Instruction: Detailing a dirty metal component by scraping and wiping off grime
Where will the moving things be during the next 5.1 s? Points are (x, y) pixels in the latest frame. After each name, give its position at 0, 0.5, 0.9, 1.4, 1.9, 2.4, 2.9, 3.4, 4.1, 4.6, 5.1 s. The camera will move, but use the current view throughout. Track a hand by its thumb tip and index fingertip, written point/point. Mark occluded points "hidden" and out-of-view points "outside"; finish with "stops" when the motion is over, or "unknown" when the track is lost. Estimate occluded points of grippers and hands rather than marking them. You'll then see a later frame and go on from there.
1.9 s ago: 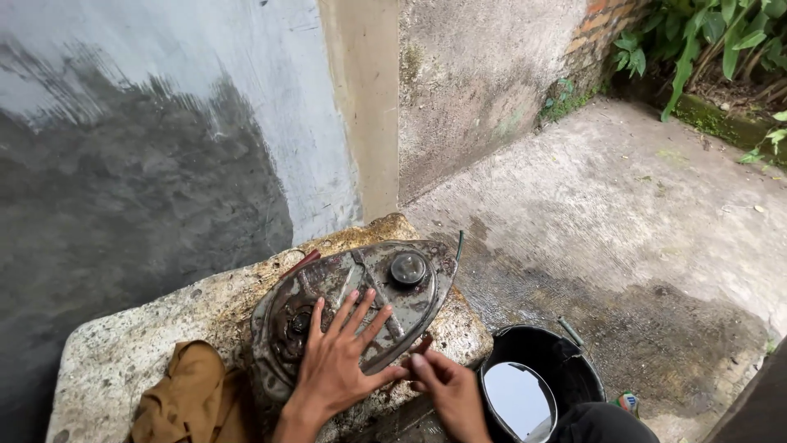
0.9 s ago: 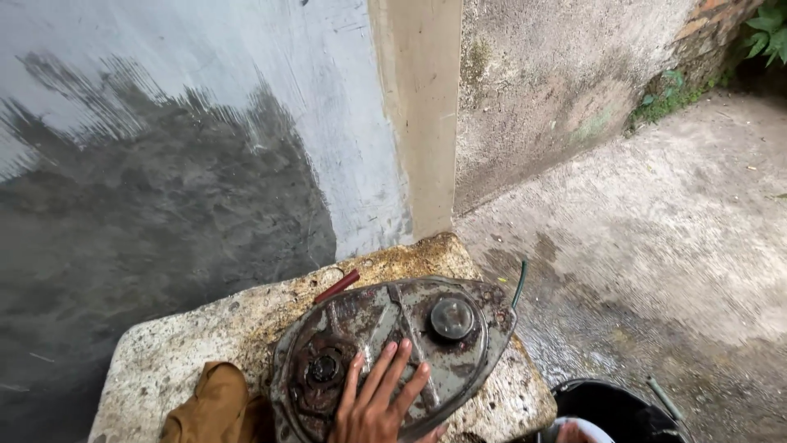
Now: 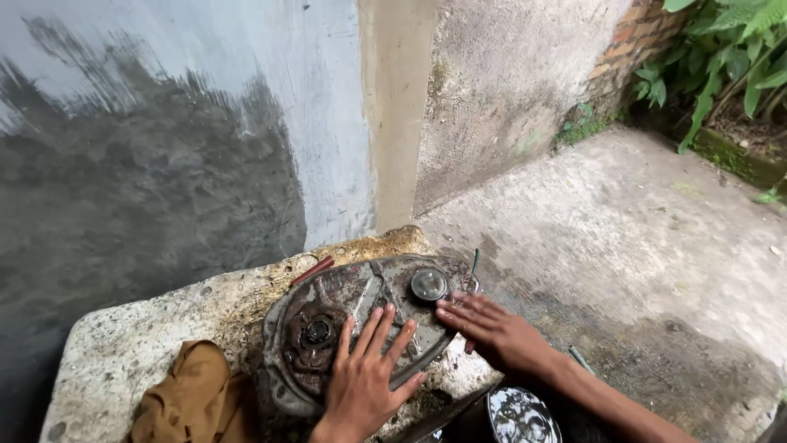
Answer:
folded dark red sandpaper: (470, 342) (478, 321) (449, 390) (437, 372) (520, 294) (443, 316) (457, 298) (454, 308) (434, 337) (434, 334) (459, 297)
left hand: (421, 371)/(408, 317) (422, 360)/(409, 325) (442, 359)/(438, 349) (425, 378)/(430, 375) (412, 377)/(392, 320) (391, 371)/(384, 319) (403, 370)/(386, 321) (403, 376)/(378, 316) (392, 373)/(381, 318) (399, 370)/(383, 318) (399, 367)/(383, 319)
right hand: (475, 334)/(440, 317) (479, 325)/(471, 314) (438, 376)/(443, 364) (435, 400)/(445, 386) (523, 300)/(528, 299) (452, 337)/(433, 320) (461, 315)/(442, 312) (452, 321)/(439, 313) (442, 345)/(427, 337) (436, 345)/(428, 340) (460, 308)/(445, 309)

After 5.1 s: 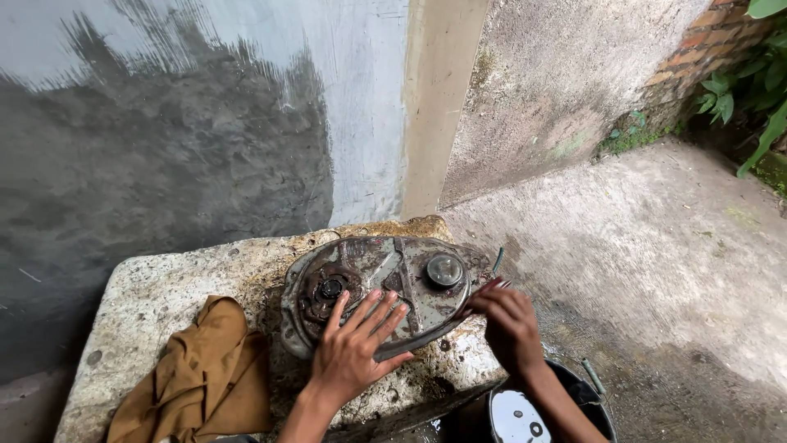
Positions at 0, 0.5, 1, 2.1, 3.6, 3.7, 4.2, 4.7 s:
folded dark red sandpaper: (481, 297) (477, 303) (448, 332) (466, 312) (467, 314) (455, 318) (422, 343) (438, 331)
left hand: (413, 353)/(404, 305) (413, 352)/(404, 306) (412, 353)/(403, 305) (377, 346)/(394, 305) stops
right hand: (481, 308)/(466, 306) (470, 314)/(460, 311) (451, 335)/(441, 329) (455, 328)/(448, 321) (452, 331)/(450, 323) (446, 338)/(441, 327) (412, 361)/(412, 348) (431, 347)/(426, 338)

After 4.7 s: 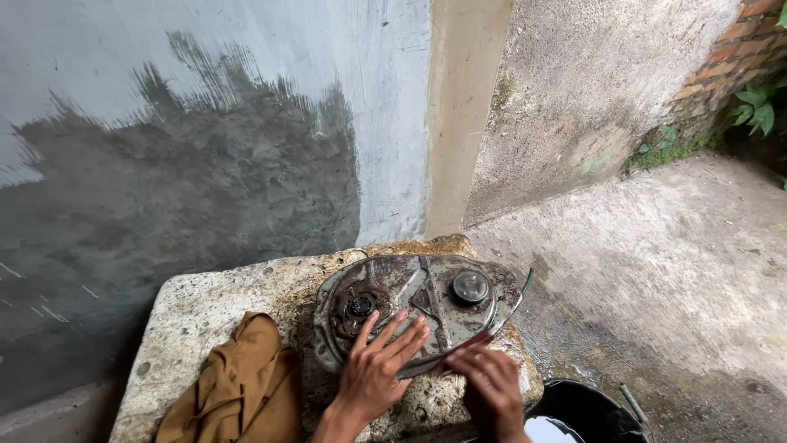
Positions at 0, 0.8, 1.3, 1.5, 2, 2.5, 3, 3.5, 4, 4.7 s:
folded dark red sandpaper: (464, 351) (459, 357) (498, 334) (450, 361) (463, 355) (489, 337) (497, 330) (472, 347) (449, 361) (500, 331)
right hand: (456, 367)/(452, 358) (448, 371)/(447, 362) (487, 350)/(479, 344) (445, 373)/(443, 366) (456, 366)/(452, 362) (478, 350)/(471, 347) (486, 346)/(478, 339) (467, 357)/(460, 356) (452, 374)/(444, 371) (489, 343)/(483, 337)

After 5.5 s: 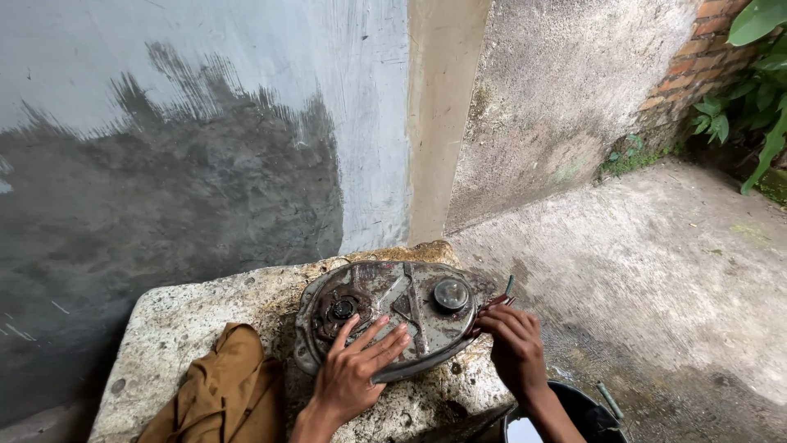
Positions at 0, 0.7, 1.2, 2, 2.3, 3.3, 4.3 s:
folded dark red sandpaper: (488, 313) (476, 331) (484, 320) (486, 320) (450, 355) (487, 326) (453, 345)
right hand: (488, 324)/(478, 320) (474, 336)/(464, 336) (482, 332)/(472, 328) (480, 329)/(470, 328) (450, 359)/(443, 358) (474, 342)/(471, 341) (437, 371)/(442, 346)

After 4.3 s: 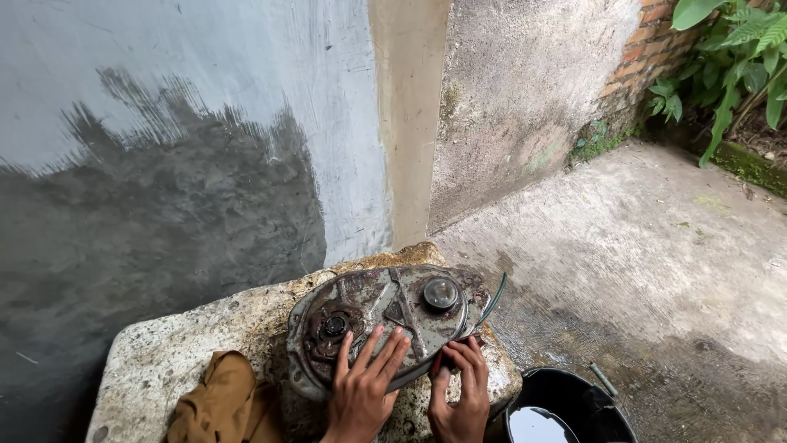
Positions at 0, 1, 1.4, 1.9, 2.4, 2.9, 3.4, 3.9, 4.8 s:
folded dark red sandpaper: (455, 351) (468, 326) (471, 325) (452, 353) (444, 362) (466, 337) (475, 328) (445, 365) (447, 365)
right hand: (441, 380)/(445, 354) (454, 353)/(466, 325) (454, 351)/(465, 324) (440, 380)/(452, 348) (431, 392)/(442, 359) (449, 368)/(459, 339) (456, 359)/(461, 333) (437, 387)/(447, 356) (438, 392)/(444, 359)

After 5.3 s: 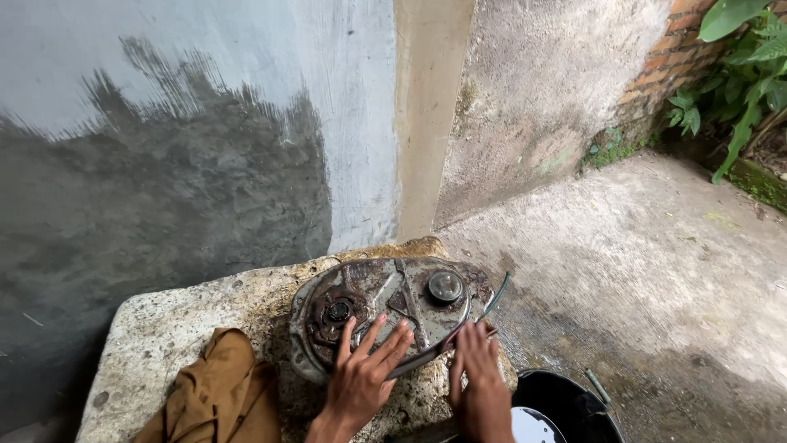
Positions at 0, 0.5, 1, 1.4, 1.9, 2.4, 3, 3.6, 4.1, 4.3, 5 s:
folded dark red sandpaper: (469, 333) (471, 328) (450, 350) (457, 345) (441, 361) (465, 337) (485, 320) (459, 357) (485, 318) (457, 357) (471, 335)
right hand: (453, 367)/(462, 336) (457, 360)/(465, 330) (438, 384)/(449, 348) (446, 376)/(454, 344) (426, 396)/(443, 357) (453, 368)/(458, 335) (472, 347)/(471, 322) (461, 353)/(451, 349) (491, 322)/(473, 323) (457, 351)/(451, 351) (468, 342)/(461, 336)

